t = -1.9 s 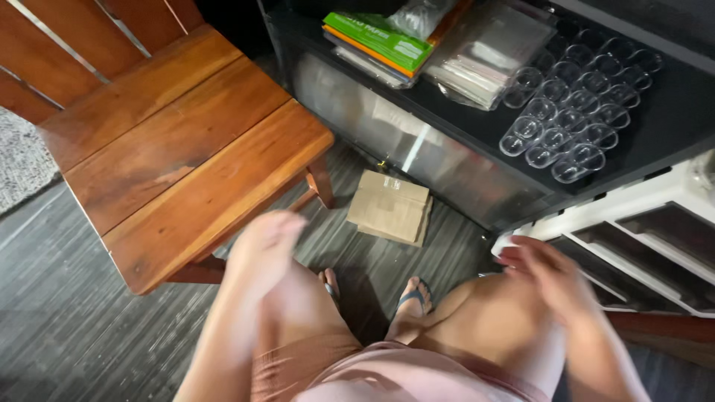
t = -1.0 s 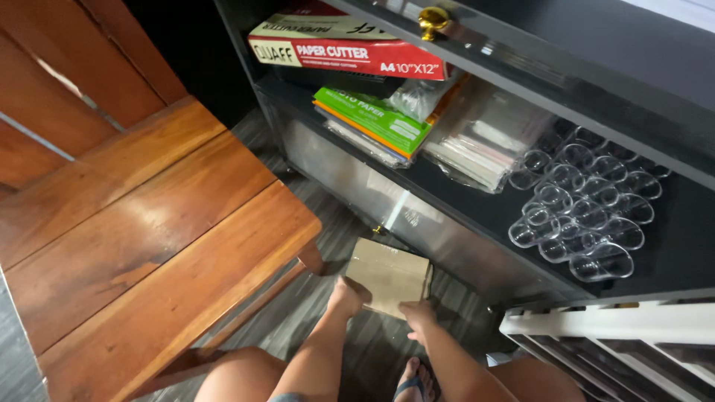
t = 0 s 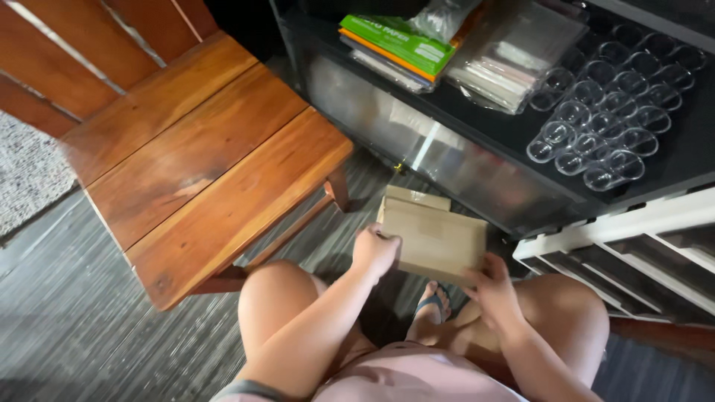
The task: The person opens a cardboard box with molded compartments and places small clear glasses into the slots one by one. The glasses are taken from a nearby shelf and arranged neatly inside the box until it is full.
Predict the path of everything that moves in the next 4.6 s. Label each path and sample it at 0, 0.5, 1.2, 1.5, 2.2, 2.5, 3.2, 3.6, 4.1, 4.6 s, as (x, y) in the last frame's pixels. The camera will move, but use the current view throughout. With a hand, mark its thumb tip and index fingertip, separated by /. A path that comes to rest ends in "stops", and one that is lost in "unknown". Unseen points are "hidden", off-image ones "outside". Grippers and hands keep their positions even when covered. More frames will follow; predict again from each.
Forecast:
cardboard box with compartments: (436, 238) (334, 126) (278, 129) (276, 129) (300, 146) (305, 150) (278, 169) (271, 162) (271, 153) (264, 157)
left hand: (397, 245)/(392, 243) (299, 197)/(276, 196) (246, 189)/(252, 190) (222, 133)/(209, 104) (262, 120)/(244, 89) (246, 128)/(235, 99) (174, 110)/(174, 98) (190, 121)/(185, 102) (180, 105)/(179, 98) (178, 127)/(176, 112)
right hand: (461, 274)/(484, 260) (412, 182)/(436, 145) (348, 149)/(357, 131) (359, 140)/(363, 110) (368, 190)/(372, 180) (402, 164)/(390, 163) (344, 206)/(310, 147) (337, 205)/(304, 143) (340, 205)/(305, 143) (339, 193)/(304, 139)

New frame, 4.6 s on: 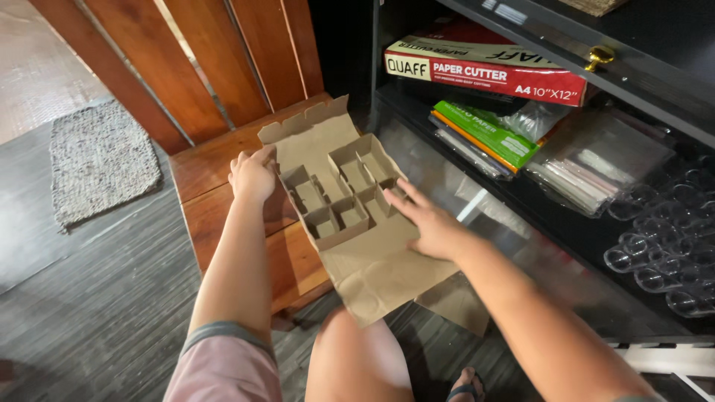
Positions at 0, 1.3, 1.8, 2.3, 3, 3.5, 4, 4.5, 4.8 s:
small clear glass: (622, 257) (622, 257) (622, 257) (622, 257) (623, 258) (594, 234) (421, 132) (396, 166) (396, 177)
right hand: (411, 255)/(389, 198) outside outside outside (616, 267)/(608, 258) (588, 261)/(587, 248) (422, 162)/(426, 143) (398, 197)/(398, 179) (394, 194)/(396, 184)

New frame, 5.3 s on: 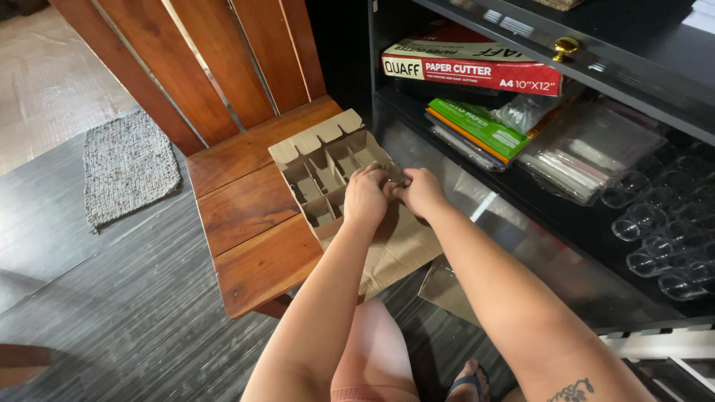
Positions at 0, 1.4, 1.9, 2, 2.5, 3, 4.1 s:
small clear glass: (645, 262) (645, 262) (647, 256) (649, 258) (619, 238) (465, 145) (372, 192)
left hand: (398, 187)/(393, 178) (515, 181)/(511, 160) (645, 271)/(653, 260) (639, 263)/(641, 259) (616, 257)/(613, 256) (470, 165)/(443, 129) (367, 219)/(358, 200)
right hand: (386, 196)/(395, 188) (555, 220)/(557, 213) (630, 270)/(621, 261) (636, 271)/(620, 261) (626, 259)/(607, 253) (484, 152)/(476, 153) (372, 207)/(372, 176)

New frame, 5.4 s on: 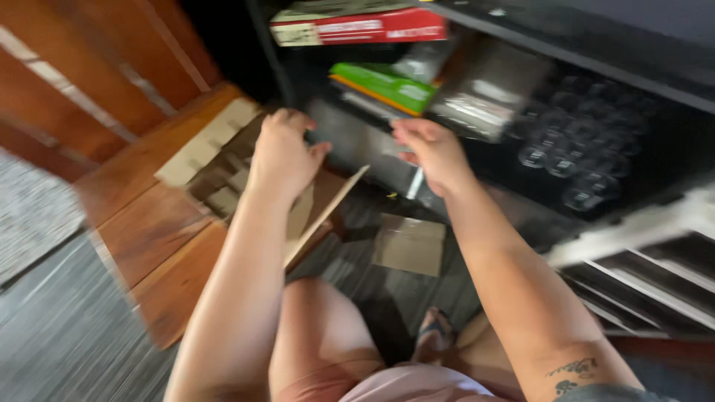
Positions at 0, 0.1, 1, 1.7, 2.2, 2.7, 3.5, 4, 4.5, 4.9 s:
small clear glass: (581, 197) (581, 197) (595, 192) (399, 113) (251, 167) (263, 195) (267, 195) (264, 198) stops
small clear glass: (534, 155) (534, 155) (534, 155) (534, 155) (534, 155) (534, 155) (534, 155) (534, 155) (534, 155) (543, 144)
left hand: (325, 152)/(314, 136) (365, 133)/(356, 115) (599, 202)/(601, 199) (405, 136)/(407, 131) (261, 184)/(258, 180) (275, 203)/(268, 196) (284, 212)/(278, 208) (378, 140)/(359, 147) (558, 170)/(555, 165) (550, 164)/(546, 165)
right hand: (400, 137)/(398, 130) (470, 145)/(470, 138) (580, 207)/(564, 198) (411, 138)/(412, 123) (269, 191)/(275, 186) (287, 213)/(285, 206) (273, 216)/(267, 194) (432, 136)/(432, 127) (541, 162)/(538, 161) (538, 178)/(534, 172)

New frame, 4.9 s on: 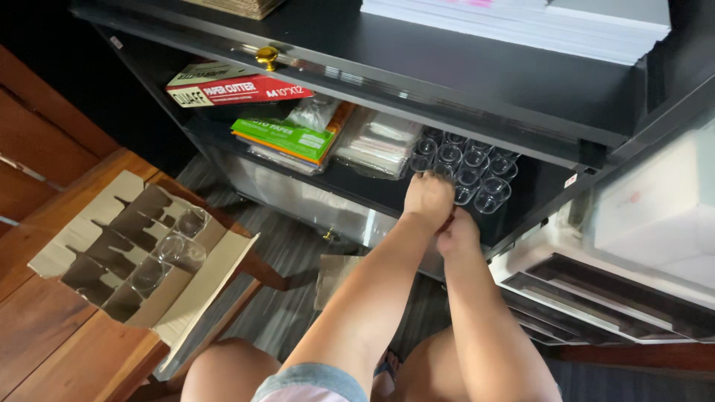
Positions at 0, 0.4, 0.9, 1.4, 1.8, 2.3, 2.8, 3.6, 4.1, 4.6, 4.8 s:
small clear glass: (441, 175) (439, 187) (332, 164) (112, 241) (127, 288) (129, 293) (124, 301) (127, 301) (119, 310) stops
left hand: (449, 193)/(447, 195) (442, 197)/(440, 203) (338, 191)/(337, 185) (103, 268)/(95, 256) (128, 326)/(116, 318) (143, 329)/(112, 308) (146, 327)/(132, 312) (148, 329)/(131, 315) (129, 326)/(123, 314) (343, 193)/(339, 182) (425, 191)/(428, 187)
right hand: (449, 204)/(445, 199) (443, 208)/(434, 204) (355, 179)/(344, 174) (137, 239)/(141, 217) (127, 292)/(125, 258) (132, 308)/(111, 281) (133, 312)/(103, 290) (146, 325)/(111, 311) (130, 328)/(115, 308) (409, 184)/(415, 175) (462, 199)/(463, 193)

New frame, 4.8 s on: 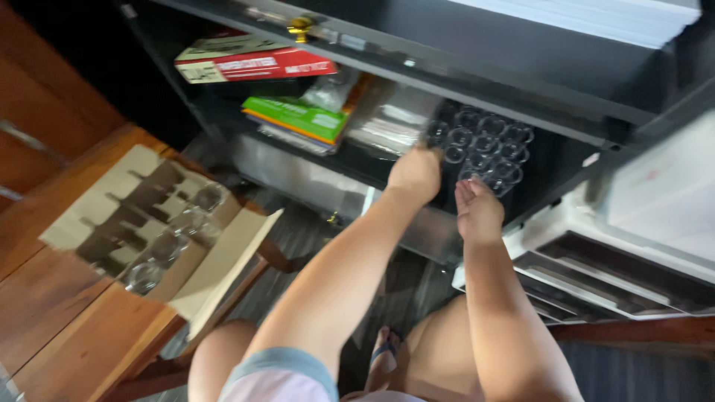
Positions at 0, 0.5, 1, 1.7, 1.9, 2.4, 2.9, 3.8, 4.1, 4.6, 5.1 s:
cardboard box with compartments: (151, 232) (151, 232) (151, 232) (151, 232) (151, 232) (151, 232) (151, 232) (180, 232) (188, 237) stops
small clear glass: (471, 174) (473, 172) (405, 150) (164, 138) (165, 148) (193, 164) (192, 171) (178, 165) (176, 166) (177, 164) (186, 171)
left hand: (439, 168)/(442, 165) (478, 185)/(478, 178) (414, 170)/(408, 167) (181, 156)/(138, 131) (177, 161)/(143, 144) (193, 203)/(173, 186) (181, 211)/(174, 197) (138, 198)/(125, 191) (154, 186)/(148, 180) (178, 176)/(177, 176) (180, 188)/(187, 190)
right hand: (471, 179)/(471, 174) (480, 185)/(472, 182) (418, 177)/(411, 174) (194, 159)/(190, 142) (186, 147)/(183, 153) (183, 153)/(203, 140) (168, 184)/(177, 150) (176, 188)/(170, 150) (175, 185)/(176, 154) (184, 158)/(197, 153) (203, 175)/(196, 164)

